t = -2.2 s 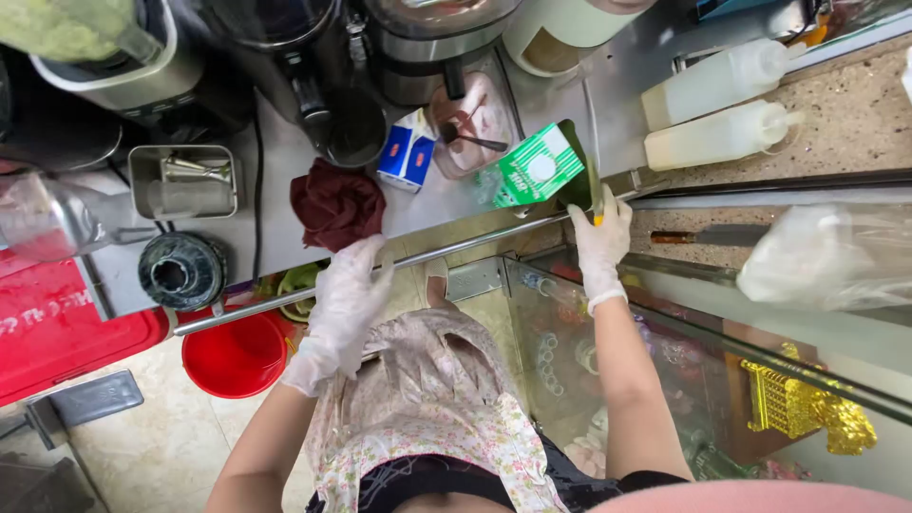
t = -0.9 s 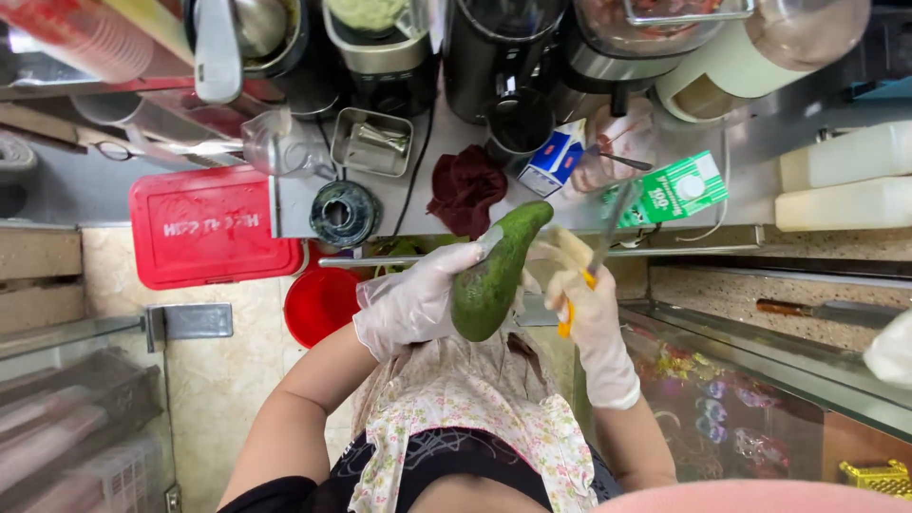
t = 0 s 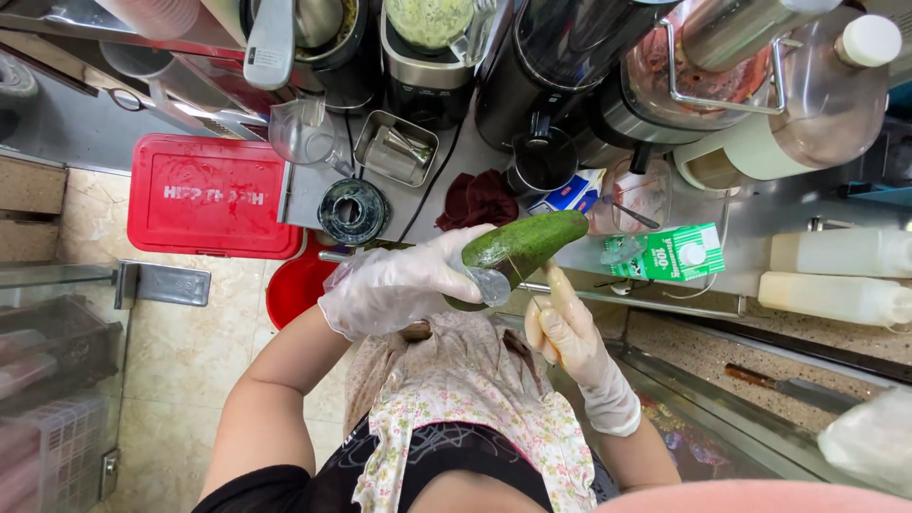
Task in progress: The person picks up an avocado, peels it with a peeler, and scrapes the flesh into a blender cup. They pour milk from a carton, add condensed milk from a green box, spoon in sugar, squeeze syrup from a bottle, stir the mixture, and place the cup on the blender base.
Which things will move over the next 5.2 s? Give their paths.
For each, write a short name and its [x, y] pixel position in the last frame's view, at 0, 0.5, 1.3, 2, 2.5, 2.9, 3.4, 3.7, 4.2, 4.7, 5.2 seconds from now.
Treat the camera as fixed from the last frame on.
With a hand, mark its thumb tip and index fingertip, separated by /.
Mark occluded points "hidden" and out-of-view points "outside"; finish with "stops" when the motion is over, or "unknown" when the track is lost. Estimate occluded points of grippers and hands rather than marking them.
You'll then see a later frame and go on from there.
knife with yellow handle: [533, 289] [541, 289] [549, 278] [527, 255] [525, 249] [647, 230] [692, 268] [706, 269] [662, 268] [475, 269] [393, 271]
green avocado with pit: [513, 252] [533, 247] [544, 239] [545, 225] [540, 218] [560, 254] [545, 282] [549, 278] [548, 268] [546, 256] [546, 256]
tapered avocado piece: hidden hidden hidden hidden hidden hidden [660, 280] [664, 292] [603, 274] [451, 254] [364, 270]
left hand: [481, 297]/[527, 244] [505, 310]/[541, 236] [504, 264]/[544, 245] [527, 284]/[544, 230] [512, 267]/[522, 189] [539, 307]/[556, 238] [550, 311]/[573, 272] [569, 292]/[558, 270] [568, 264]/[550, 221] [461, 280]/[465, 240] [379, 284]/[365, 255]
right hand: [546, 313]/[546, 253] [549, 304]/[550, 248] [557, 282]/[537, 243] [544, 267]/[546, 221] [544, 272]/[539, 228] [597, 250]/[609, 220] [714, 263]/[657, 259] [723, 278]/[667, 273] [638, 257]/[634, 257] [484, 285]/[475, 232] [396, 281]/[391, 240]

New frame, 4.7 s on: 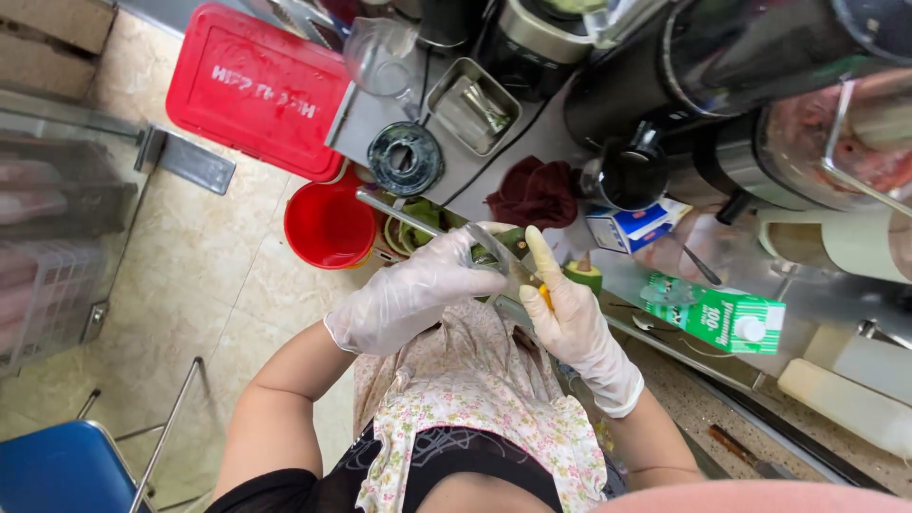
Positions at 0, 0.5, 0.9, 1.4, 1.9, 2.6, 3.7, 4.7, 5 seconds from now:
knife with yellow handle: [523, 274] [424, 238] [414, 240] [434, 248] [428, 243] [405, 242] [423, 224] [423, 236] [462, 259]
tapered avocado piece: [502, 248] [396, 229] [372, 250] [326, 266] [326, 251] [359, 216] [391, 224] [372, 223] [396, 211]
left hand: [505, 282]/[519, 236] [408, 251]/[401, 214] [378, 271]/[383, 236] [310, 252]/[349, 243] [296, 225]/[348, 224] [330, 199]/[372, 200] [398, 233]/[398, 198] [342, 217]/[365, 196] [363, 206]/[401, 183]
right hand: [525, 291]/[538, 235] [424, 249]/[432, 204] [417, 244]/[413, 232] [429, 237]/[426, 240] [423, 238]/[422, 216] [413, 258]/[409, 220] [433, 237]/[424, 213] [432, 259]/[423, 224] [468, 239]/[452, 220]

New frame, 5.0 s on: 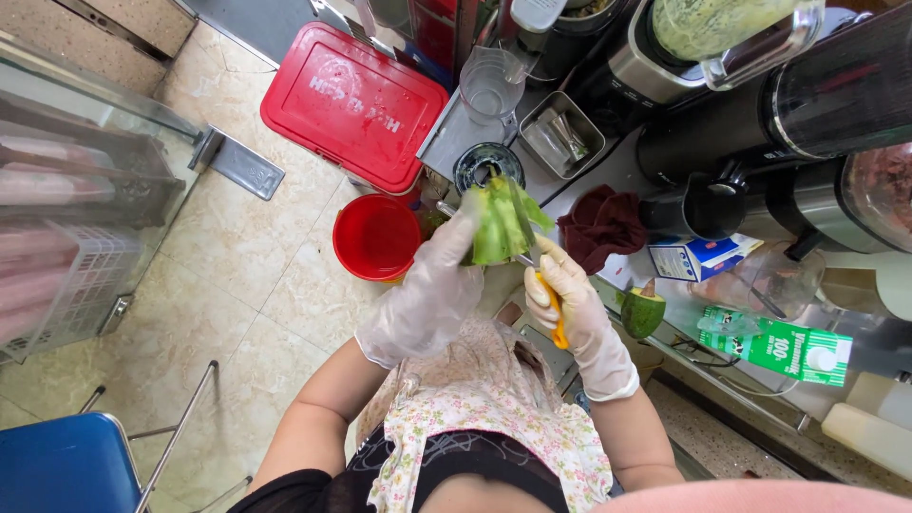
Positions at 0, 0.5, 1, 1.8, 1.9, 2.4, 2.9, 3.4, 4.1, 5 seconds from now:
knife with yellow handle: [539, 278] [539, 269] [520, 255] [542, 250] [539, 258] [526, 260] [480, 283] [467, 289] [437, 293] [502, 292]
tapered avocado piece: [497, 225] [492, 219] [492, 213] [488, 233] [485, 232] [438, 255] [388, 296] [312, 322] [384, 256] [467, 237]
wide sheet of avocado peel: hidden [528, 208] [524, 203] [546, 221] [547, 221] [506, 237] [441, 265] [440, 272] [395, 216] hidden
left hand: [473, 217]/[499, 199] [484, 207]/[520, 193] [460, 200]/[493, 189] [494, 243]/[514, 201] [493, 237]/[513, 201] [432, 263]/[467, 226] [403, 310]/[404, 273] [298, 308]/[328, 301] [343, 241]/[393, 223] [480, 259]/[463, 193]
right hand: [548, 259]/[531, 239] [558, 266]/[530, 237] [518, 271]/[519, 235] [556, 246]/[544, 257] [551, 254]/[539, 252] [539, 252]/[532, 264] [485, 280]/[498, 311] [463, 293]/[465, 301] [438, 291]/[428, 257] [494, 276]/[487, 229]

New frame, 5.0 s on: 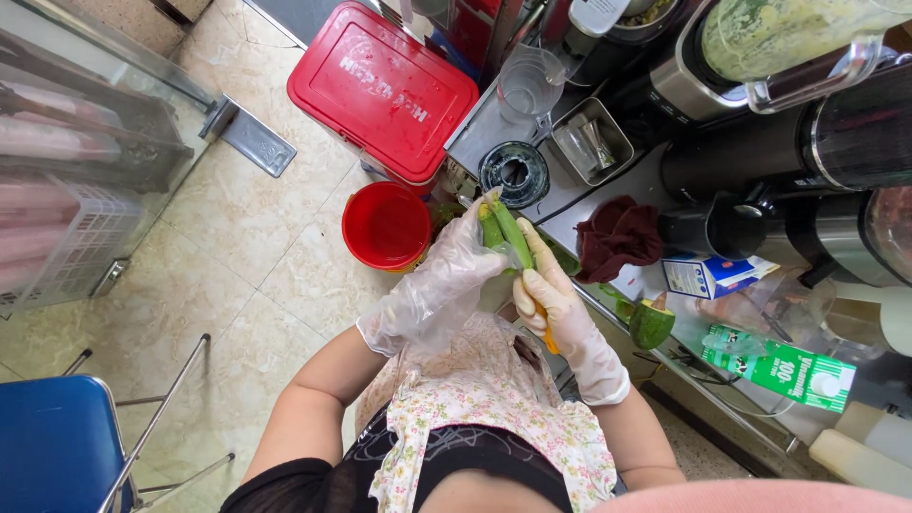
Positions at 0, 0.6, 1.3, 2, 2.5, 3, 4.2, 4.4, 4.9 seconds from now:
knife with yellow handle: [530, 289] [539, 277] [572, 281] [572, 256] [885, 121] outside [655, 208] [514, 271] [479, 270]
tapered avocado piece: [499, 234] [512, 248] [534, 261] [553, 248] [882, 117] outside outside hidden hidden
left hand: [510, 256]/[499, 191] [521, 241]/[536, 217] [516, 256]/[557, 218] [534, 242]/[582, 205] outside outside [656, 29]/outside [507, 144]/[512, 97] [386, 237]/[389, 221]
right hand: [526, 273]/[520, 227] [548, 274]/[535, 234] [579, 287]/[591, 233] [581, 286]/[581, 246] [906, 199]/[901, 115] outside [723, 259]/[669, 209] [528, 290]/[518, 259] [479, 273]/[475, 270]

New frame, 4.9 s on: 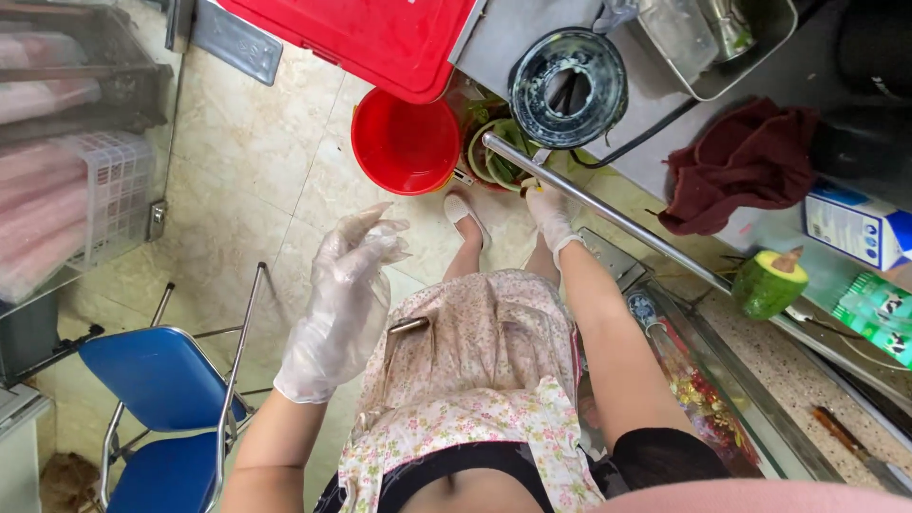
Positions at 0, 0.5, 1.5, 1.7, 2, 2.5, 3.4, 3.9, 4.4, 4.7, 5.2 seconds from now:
knife with yellow handle: [529, 182] [531, 196] [705, 322] [716, 343] [716, 338] [705, 342] [706, 324] [701, 330] [750, 389] [820, 383] [856, 370]
green avocado with pit: [768, 284] [768, 284] [732, 292] [746, 314] [768, 327] [810, 383] [785, 364] [781, 364] [776, 361] [777, 360] [749, 283]
ring-shaped avocado slice: hidden hidden hidden hidden hidden hidden hidden hidden [762, 331] [822, 346] [854, 343]
left hand: [381, 242]/[384, 208] [449, 238]/[455, 211] [718, 331]/[732, 262] [716, 358]/[756, 279] [726, 374]/[787, 293] [784, 441]/[825, 364] [772, 431]/[813, 352] [748, 398]/[805, 339] [743, 386]/[825, 344] [763, 403]/[817, 346] [771, 310]/[734, 277]
right hand: [530, 186]/[525, 183] [520, 203]/[526, 190] [710, 344]/[716, 294] [719, 360]/[733, 297] [715, 354]/[742, 291] [716, 358]/[738, 286] [727, 351]/[728, 287] [725, 354]/[734, 291] [769, 371]/[740, 313] [848, 385]/[816, 334] [877, 381]/[849, 334]

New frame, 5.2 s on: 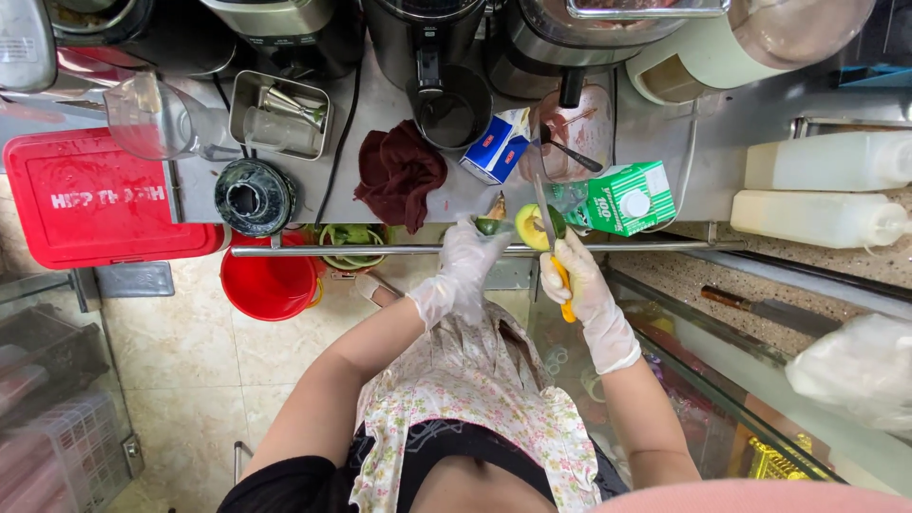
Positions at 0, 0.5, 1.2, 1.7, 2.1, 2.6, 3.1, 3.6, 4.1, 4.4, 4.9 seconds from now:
knife with yellow handle: [553, 242] [476, 260] [432, 233] [452, 220] [512, 202] [548, 163] [484, 221] [335, 238] [363, 279] [371, 272] [303, 103]
ring-shaped avocado slice: [539, 225] [459, 231] [407, 236] [392, 250] [379, 240] [352, 240] [272, 253] [232, 327] [147, 238] outside hidden
thin strip of avocado peel: hidden hidden hidden [457, 222] [476, 199] [478, 174] [403, 191] [321, 233] hidden hidden hidden
left hand: [505, 234]/[483, 225] [437, 210]/[451, 206] [388, 209]/[400, 212] [391, 242]/[416, 232] [384, 257]/[412, 223] [343, 240]/[369, 192] [265, 256]/[272, 224] [221, 329]/[225, 304] [135, 256]/[125, 199] outside [271, 114]/[274, 92]
right hand: [561, 242]/[539, 222] [473, 269]/[488, 214] [440, 253]/[439, 210] [475, 242]/[458, 218] [533, 224]/[514, 186] [577, 206]/[557, 139] [517, 237]/[476, 178] [350, 247]/[341, 232] [359, 293]/[345, 270] [399, 281]/[359, 244] [351, 131]/[321, 35]

